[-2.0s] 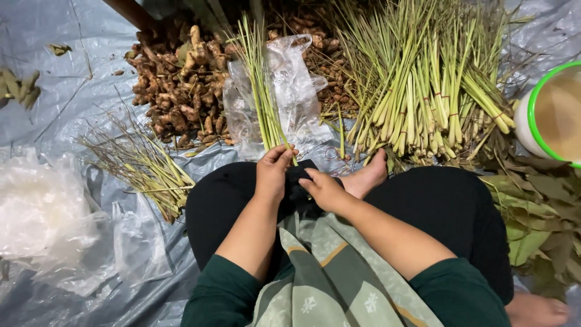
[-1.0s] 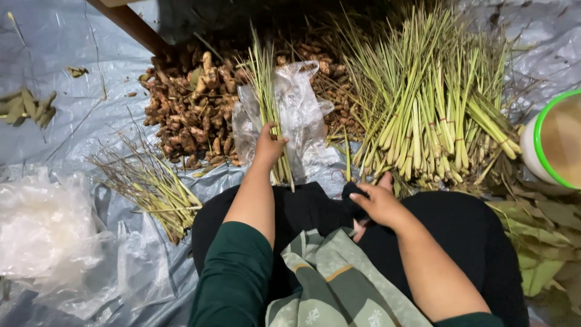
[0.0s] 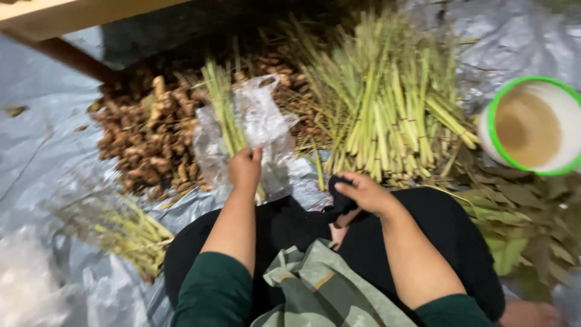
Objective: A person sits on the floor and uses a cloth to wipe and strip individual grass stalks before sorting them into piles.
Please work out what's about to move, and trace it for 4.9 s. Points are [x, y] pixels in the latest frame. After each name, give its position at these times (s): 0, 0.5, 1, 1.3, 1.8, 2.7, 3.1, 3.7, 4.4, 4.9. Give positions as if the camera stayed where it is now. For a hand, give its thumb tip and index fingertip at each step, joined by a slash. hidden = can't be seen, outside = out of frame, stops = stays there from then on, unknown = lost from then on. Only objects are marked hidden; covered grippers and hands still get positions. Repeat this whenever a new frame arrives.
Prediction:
black cloth: [340, 193] [448, 157] [404, 154] [404, 152] [390, 149] [328, 188] [307, 197] [325, 176] [314, 196] [329, 185]
lemongrass stalk: hidden hidden [365, 105] [354, 125] [258, 128] [243, 135] [249, 107] [247, 121] [246, 117] [254, 117]
left hand: [261, 149]/[255, 161] [336, 158]/[332, 157] [362, 139]/[353, 132] [352, 151]/[346, 146] [284, 169]/[284, 156] [292, 173]/[282, 155] [292, 174]/[288, 152] [300, 172]/[286, 149] [294, 174]/[285, 152] [296, 169]/[289, 150]
right hand: [337, 189]/[334, 180] [476, 148]/[471, 150] [434, 138]/[423, 137] [436, 133]/[426, 136] [411, 136]/[409, 137] [346, 175]/[344, 167] [306, 195]/[307, 188] [331, 187]/[336, 178] [316, 191]/[309, 189] [323, 192]/[333, 184]

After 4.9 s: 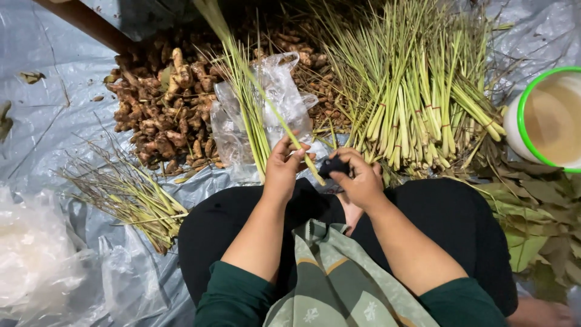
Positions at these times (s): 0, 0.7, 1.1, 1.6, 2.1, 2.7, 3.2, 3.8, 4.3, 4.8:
black cloth: [333, 167] [320, 175] [330, 161] [344, 168] [340, 163] [323, 167] [337, 159] [334, 147] [333, 154] [338, 163]
lemongrass stalk: [261, 95] [292, 84] [278, 91] [359, 85] [374, 88] [250, 82] [299, 80] [342, 75] [349, 80] [380, 88]
left hand: [301, 151]/[296, 131] [315, 159]/[310, 146] [304, 153]/[308, 147] [328, 167]/[331, 155] [333, 174]/[329, 168] [284, 143]/[284, 137] [312, 165]/[317, 151] [325, 171]/[330, 159] [335, 181]/[339, 164] [337, 186]/[331, 166]
right hand: [327, 174]/[337, 167] [315, 182]/[320, 166] [339, 159]/[344, 153] [357, 153]/[347, 141] [349, 157]/[349, 158] [357, 157]/[353, 163] [346, 163]/[346, 158] [330, 173]/[331, 158] [345, 160]/[340, 145] [346, 152]/[344, 145]

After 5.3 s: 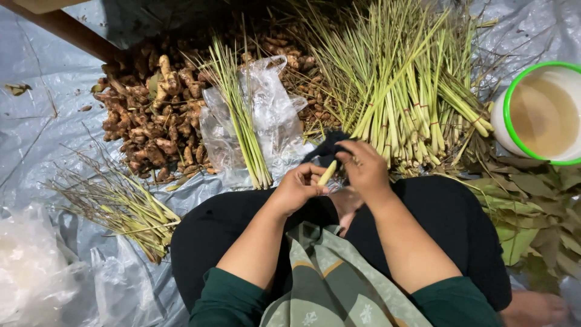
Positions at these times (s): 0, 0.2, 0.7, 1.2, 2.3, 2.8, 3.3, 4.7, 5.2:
black cloth: [328, 147] [333, 144] [342, 143] [320, 159] [350, 160] [335, 168] [337, 166] [331, 177] [376, 150]
lemongrass stalk: [383, 93] [381, 91] [387, 95] [371, 84] [404, 92] [373, 90] [384, 93] [341, 103] [410, 133]
left hand: [330, 193]/[326, 172] [330, 190]/[326, 172] [333, 191]/[334, 175] [328, 182]/[327, 173] [339, 198]/[338, 182] [335, 192]/[326, 181] [341, 194]/[335, 182] [338, 205]/[333, 206] [345, 227]/[349, 219]
right hand: [336, 153]/[338, 144] [338, 155]/[335, 147] [354, 142]/[352, 135] [323, 163]/[335, 147] [363, 146]/[343, 165] [342, 168]/[324, 161] [350, 152]/[335, 161] [338, 163]/[328, 166] [414, 129]/[393, 134]

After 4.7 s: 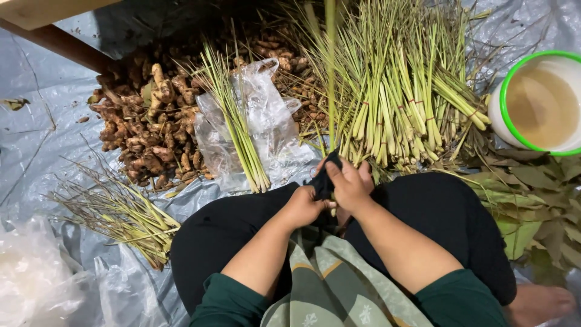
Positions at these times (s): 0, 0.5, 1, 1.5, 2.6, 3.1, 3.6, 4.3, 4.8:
black cloth: [324, 178] [367, 149] [337, 163] [349, 154] [347, 147] [318, 159] [309, 174] [306, 175] [313, 170]
lemongrass stalk: [331, 104] [400, 131] [364, 152] [358, 159] [334, 186] [308, 173] [309, 176] [308, 176] [315, 177]
left hand: [333, 206]/[328, 207] [340, 227]/[344, 219] [339, 205]/[339, 193] [334, 212]/[333, 199] [307, 247]/[306, 234] [306, 216]/[297, 208] [305, 215]/[297, 208] [306, 212]/[301, 208] [310, 213]/[305, 207]
right hand: [330, 164]/[321, 167] [403, 127]/[383, 133] [365, 136]/[351, 142] [373, 129]/[358, 138] [383, 122]/[365, 128] [355, 138]/[329, 133] [312, 158]/[313, 158] [309, 158]/[313, 160] [321, 147]/[325, 155]

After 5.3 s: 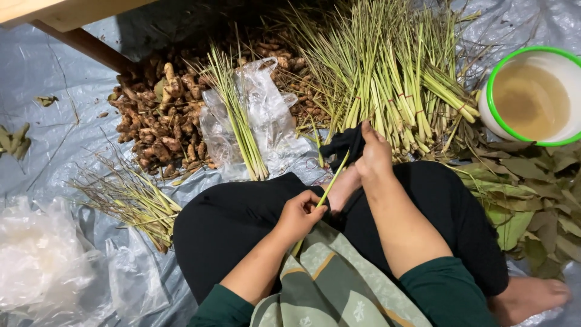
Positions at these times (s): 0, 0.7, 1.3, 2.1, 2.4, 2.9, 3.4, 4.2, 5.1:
black cloth: [345, 145] [375, 126] [312, 162] [345, 148] [353, 145] [363, 139] [374, 134] [302, 184] [307, 259]
lemongrass stalk: [337, 174] [314, 170] [323, 173] [334, 171] [337, 171] [341, 171] [339, 176] [237, 139] [234, 128]
left hand: [324, 209]/[321, 204] [309, 201]/[312, 198] [316, 201]/[321, 200] [316, 201]/[323, 205] [318, 202]/[324, 205] [320, 202]/[328, 208] [319, 210]/[323, 213] [250, 154]/[257, 157] [243, 146]/[227, 134]
right hand: [366, 119]/[364, 132] [412, 108]/[392, 111] [333, 143]/[332, 144] [363, 122]/[360, 134] [372, 117]/[366, 130] [384, 111]/[377, 124] [415, 111]/[401, 124] [308, 186]/[304, 166] [320, 315]/[315, 317]

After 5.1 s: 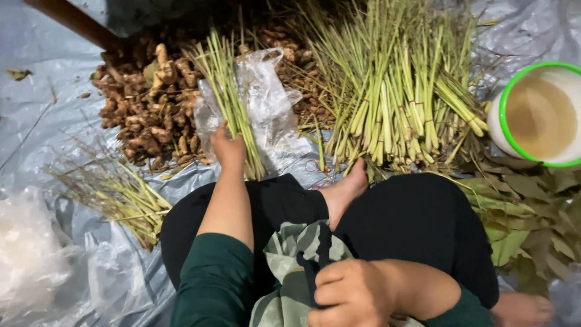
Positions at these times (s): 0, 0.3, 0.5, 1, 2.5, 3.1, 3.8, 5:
black cloth: [313, 263] [352, 211] [397, 182] [391, 177] [351, 150] [358, 165] [348, 171] [320, 195]
lemongrass stalk: hidden hidden hidden hidden [299, 92] [344, 103] [358, 103] [256, 107]
left hand: [242, 136]/[226, 123] [247, 135]/[234, 122] [249, 133]/[240, 122] [253, 134]/[250, 126] [323, 179]/[322, 162] [327, 193]/[330, 174] [330, 191]/[330, 178] [308, 167]/[306, 163]
right hand: [327, 323]/[319, 323] [370, 199]/[360, 187] [402, 144]/[403, 154] [397, 143]/[404, 144] [387, 144]/[370, 128] [373, 142]/[377, 131] [343, 157]/[343, 155] [316, 177]/[315, 173]

